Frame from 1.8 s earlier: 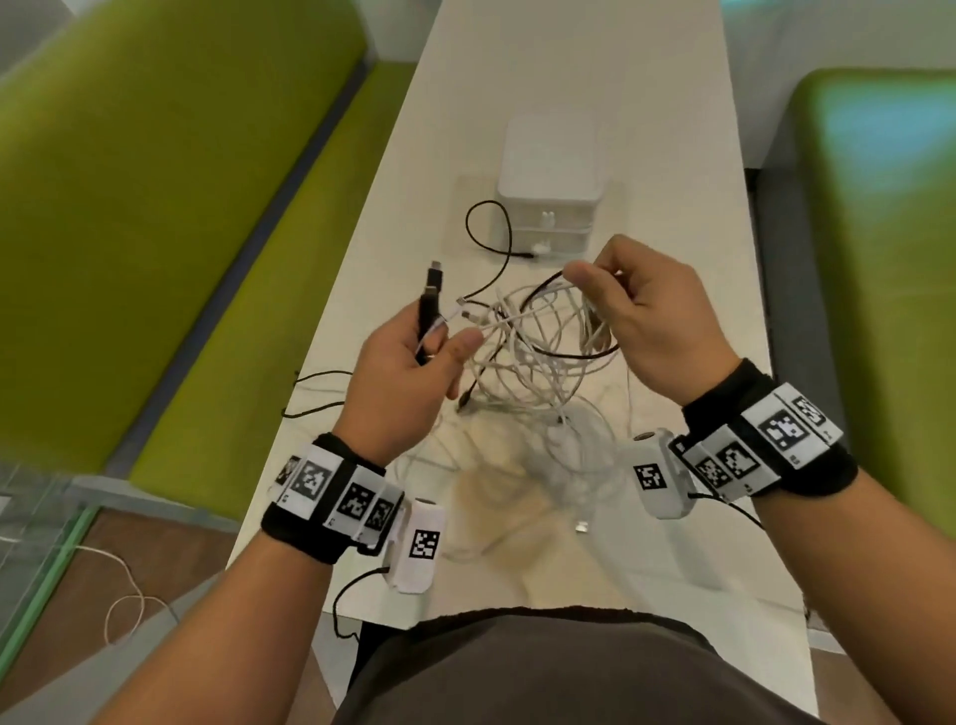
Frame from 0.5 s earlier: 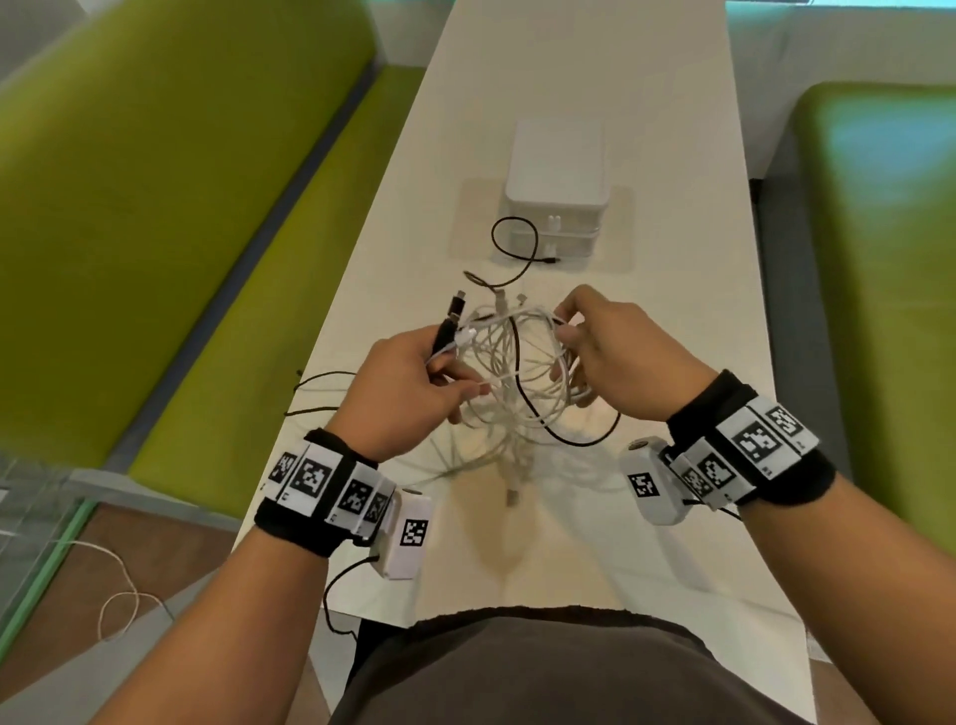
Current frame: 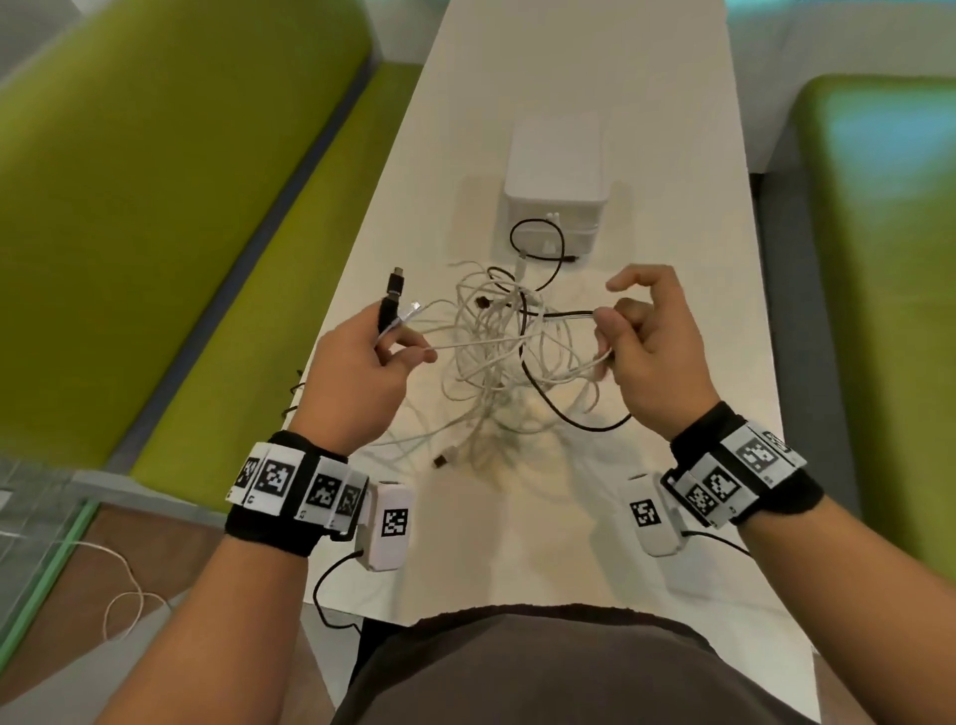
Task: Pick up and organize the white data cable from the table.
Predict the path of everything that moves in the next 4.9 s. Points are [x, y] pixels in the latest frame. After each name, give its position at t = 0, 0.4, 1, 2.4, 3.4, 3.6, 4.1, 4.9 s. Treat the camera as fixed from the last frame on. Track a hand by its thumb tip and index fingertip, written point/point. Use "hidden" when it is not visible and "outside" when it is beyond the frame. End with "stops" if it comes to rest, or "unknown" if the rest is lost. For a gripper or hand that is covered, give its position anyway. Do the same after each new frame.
tangle of white data cables: [508, 344] [514, 376] [466, 399] [499, 406] [534, 390] [529, 393] [519, 378] [525, 387]
black data cable: [526, 359] [514, 403] [476, 425] [484, 428] [539, 420] [533, 423] [558, 437] [551, 424]
bunch of black and white cables: [390, 309] [448, 325] [374, 284] [404, 301] [346, 302] [421, 306] [455, 303] [416, 302]
left hand: [416, 342]/[424, 344] [454, 363]/[468, 363] [406, 324]/[404, 330] [426, 338]/[439, 339] [363, 345]/[359, 315] [428, 337]/[432, 301] [468, 343]/[455, 334] [460, 348]/[435, 339]
right hand: [611, 308]/[610, 298] [599, 357]/[526, 336] [501, 415]/[511, 393] [499, 382]/[475, 336] [539, 348]/[534, 345] [528, 353]/[522, 353] [578, 359]/[539, 368] [543, 380]/[531, 370]

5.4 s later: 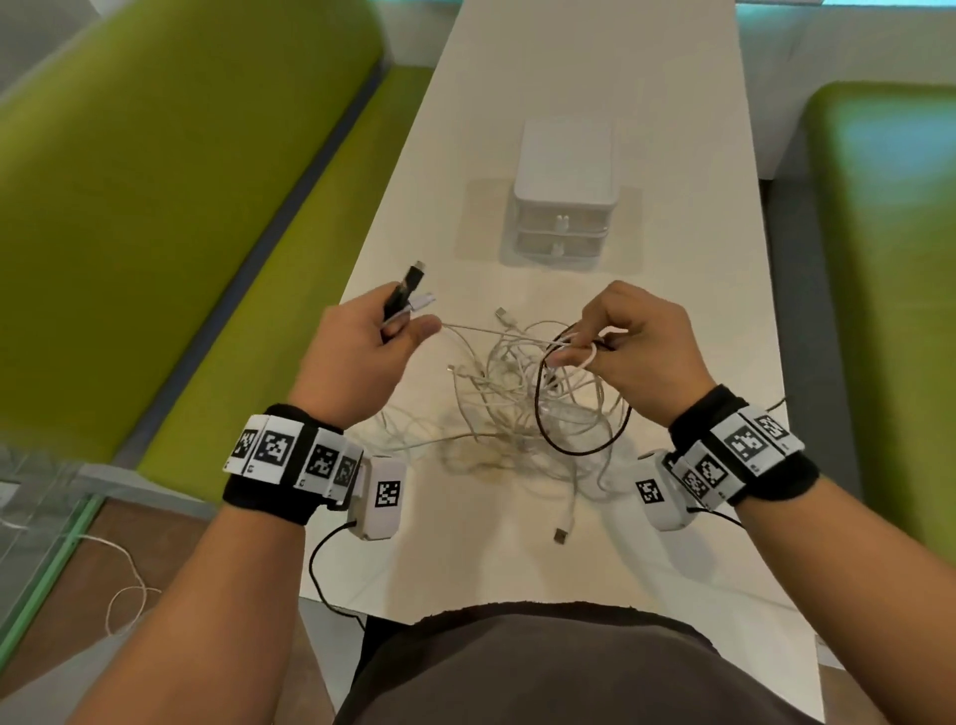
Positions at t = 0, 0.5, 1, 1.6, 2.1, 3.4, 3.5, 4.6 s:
black data cable: [575, 419] [573, 389] [655, 304] stops
bunch of black and white cables: [402, 297] [368, 288] [323, 299] [487, 363] [454, 375] [398, 325] [384, 328] [507, 351]
left hand: [433, 317]/[401, 339] [393, 306]/[400, 326] [353, 326]/[333, 325] [482, 392]/[484, 383] [484, 389]/[451, 398] [394, 341]/[398, 368] [377, 339]/[377, 366] [508, 364]/[534, 389]
right hand: [549, 355]/[584, 346] [592, 341]/[589, 338] [520, 414]/[522, 403] [514, 385]/[483, 314] [504, 371]/[523, 389] [459, 334]/[456, 336] [451, 347]/[459, 352] [525, 339]/[517, 307]

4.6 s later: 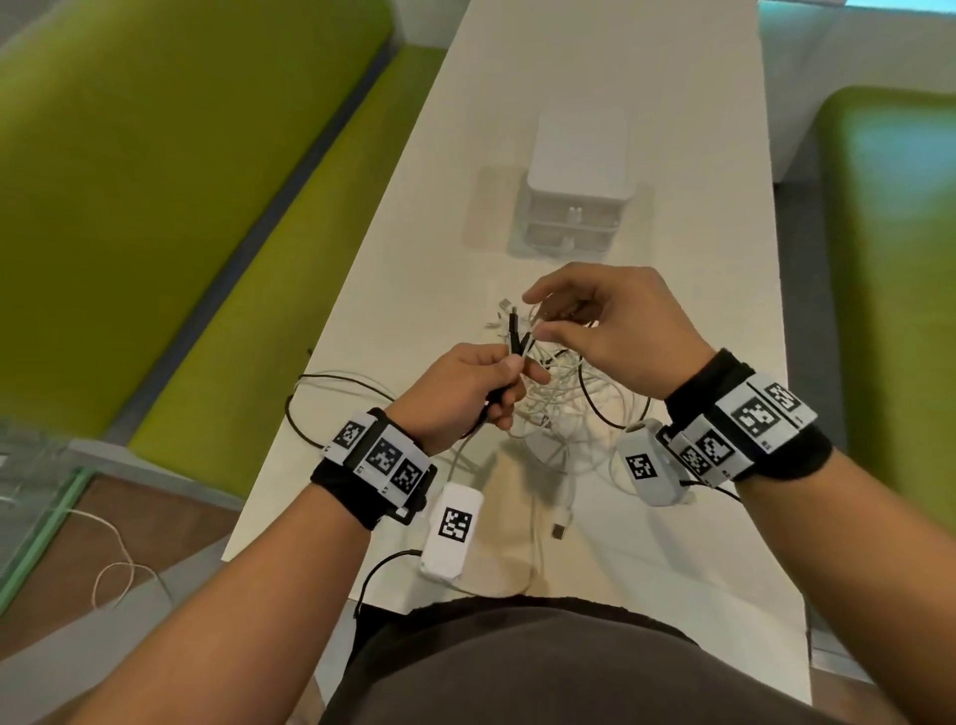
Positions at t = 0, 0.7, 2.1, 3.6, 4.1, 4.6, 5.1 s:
tangle of white data cables: [556, 386] [556, 386] [556, 386] [548, 373] [552, 385] [555, 381] [574, 376]
black data cable: [600, 411] [600, 411] [600, 411] [600, 411] [600, 411] [600, 411] [667, 296]
bunch of black and white cables: [515, 344] [505, 341] [445, 267] [367, 287] [436, 307] [486, 326] [221, 283]
left hand: [516, 357]/[541, 384] [512, 352]/[532, 381] [452, 281]/[476, 297] [371, 335]/[355, 327] [464, 353]/[422, 354] [515, 369]/[494, 373] [259, 340]/[221, 328]
right hand: [536, 333]/[529, 300] [531, 336]/[520, 295] [487, 394]/[487, 396] [554, 357]/[547, 379] [531, 367]/[574, 398] [509, 363]/[509, 372] [761, 382]/[769, 355]

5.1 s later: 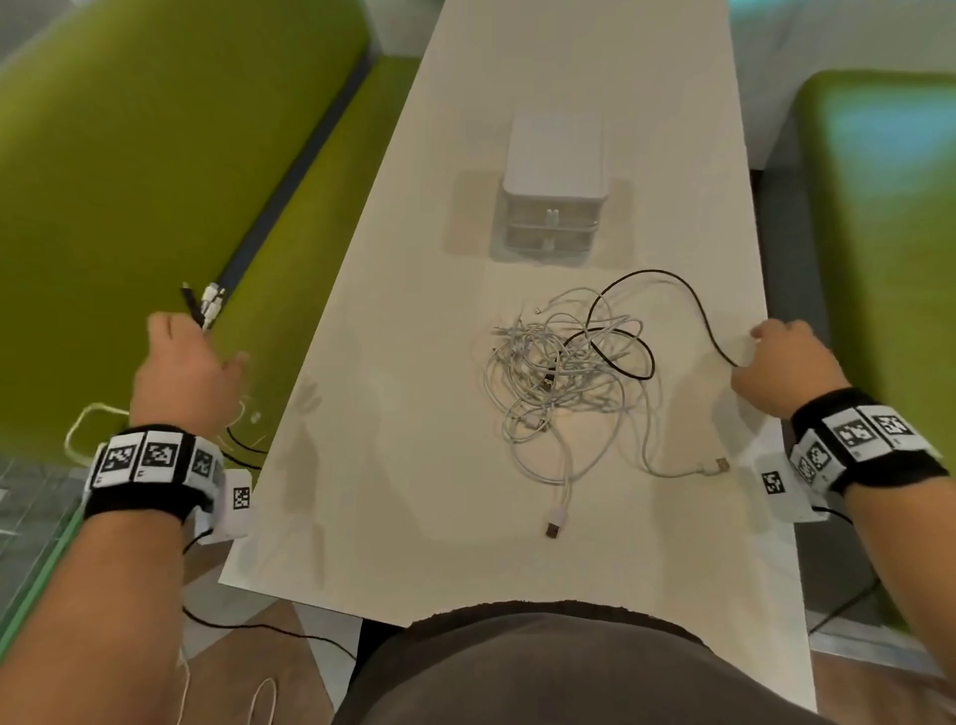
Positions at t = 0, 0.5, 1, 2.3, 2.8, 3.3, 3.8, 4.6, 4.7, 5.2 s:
black data cable: [650, 292] [601, 298] [536, 390] [511, 512] [576, 369] [496, 385] [472, 349] [490, 362] [499, 356] [493, 367]
bunch of black and white cables: [202, 306] [393, 286] [476, 334] [489, 378] [413, 299] [476, 352] [396, 318] [394, 294] [378, 293] [477, 326]
left hand: [244, 361]/[205, 351] [398, 311]/[411, 334] [473, 359]/[477, 376] [503, 395]/[512, 415] [432, 310]/[448, 331] [475, 390]/[474, 369] [417, 362]/[411, 322] [445, 341]/[426, 343] [441, 334]/[396, 344] [505, 366]/[487, 368]
right hand: [747, 372]/[753, 344] [627, 339]/[597, 329] [521, 369]/[544, 358] [511, 371]/[466, 339] [468, 433]/[477, 457] [526, 371]/[510, 389] [551, 371]/[546, 390] [527, 369]/[533, 396] [548, 358]/[555, 390] [506, 349]/[534, 380]

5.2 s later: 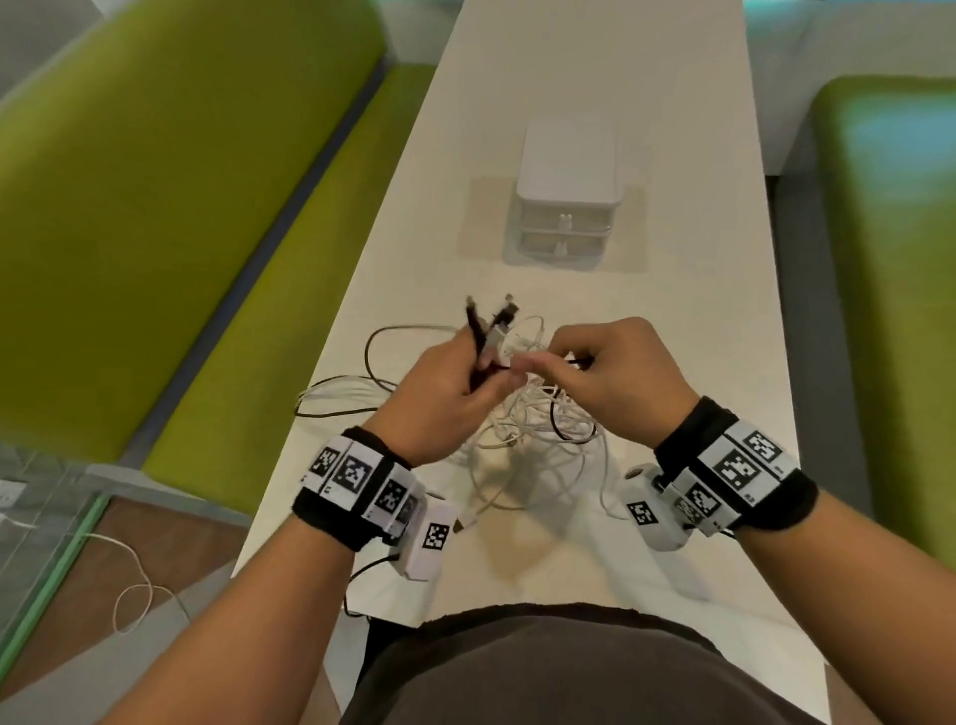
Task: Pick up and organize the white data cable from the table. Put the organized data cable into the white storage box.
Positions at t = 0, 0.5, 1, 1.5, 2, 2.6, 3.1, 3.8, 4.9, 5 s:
tangle of white data cables: [530, 416] [530, 416] [530, 416] [530, 416] [530, 416] [530, 416] [565, 358] [566, 355] [599, 373] [596, 377]
black data cable: [508, 368] [464, 351] [404, 318] [458, 340] [335, 317] hidden hidden hidden hidden hidden
bunch of black and white cables: [490, 329] [360, 299] [490, 341] [374, 297] [469, 344] [302, 312] [396, 360] [446, 326] [465, 311] [448, 308]
left hand: [518, 368]/[499, 370] [411, 335]/[358, 351] [512, 377]/[510, 339] [413, 331]/[386, 342] [500, 379]/[496, 384] [327, 346]/[300, 352] [420, 392]/[406, 384] [441, 348]/[462, 368] [478, 332]/[492, 351] [460, 322]/[479, 339]
right hand: [519, 351]/[546, 383] [534, 361]/[601, 390] [516, 372]/[513, 372] [555, 349]/[592, 374] [507, 369]/[513, 373] [515, 452]/[501, 456] [529, 408]/[535, 406] [516, 419]/[507, 422] [514, 391]/[489, 377] [514, 429]/[490, 425]

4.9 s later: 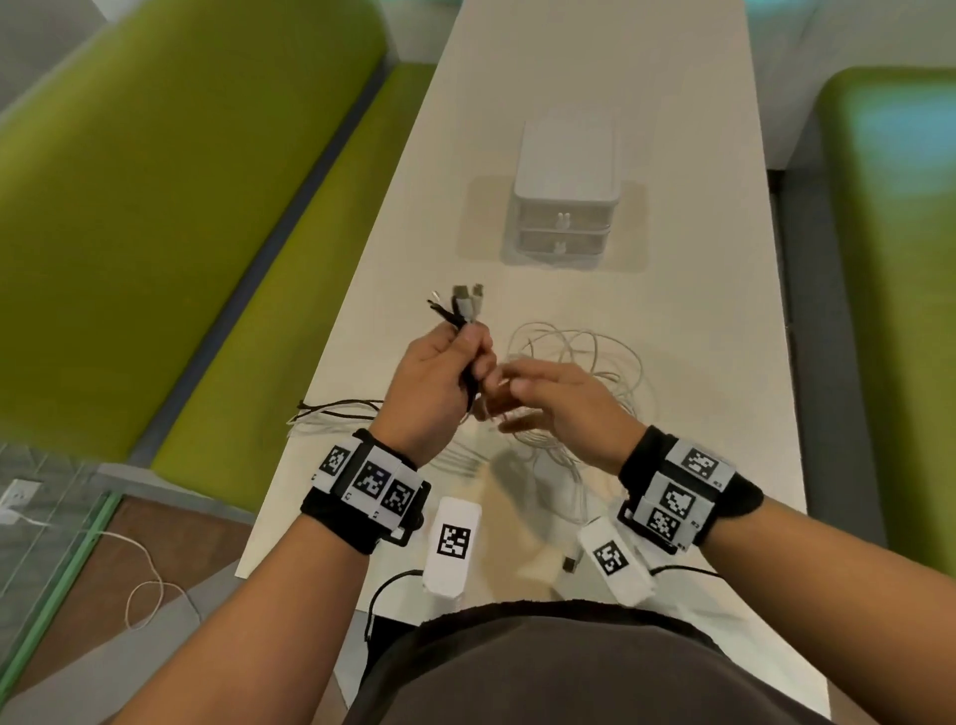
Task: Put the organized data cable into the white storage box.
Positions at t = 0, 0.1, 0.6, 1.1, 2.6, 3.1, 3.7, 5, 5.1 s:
tangle of white data cables: [575, 374] [576, 377] [598, 354] [598, 354] [573, 356] [564, 377] [546, 386] [547, 412] [542, 409]
bunch of black and white cables: [460, 311] [444, 308] [487, 331] [420, 328] [489, 335] [415, 316] [470, 335] [483, 351] [464, 337]
left hand: [473, 331]/[487, 351] [456, 322]/[475, 339] [484, 393]/[482, 372] [418, 367]/[420, 347] [485, 365]/[500, 368] [451, 331]/[410, 356] [472, 383]/[471, 315] [497, 377]/[487, 380] [494, 368]/[459, 378]
right hand: [510, 390]/[485, 376] [511, 428]/[487, 424] [511, 396]/[510, 398] [530, 381]/[524, 399] [501, 350]/[500, 356] [516, 385]/[522, 401] [528, 384]/[527, 398] [499, 375]/[516, 388] [508, 365]/[565, 387]

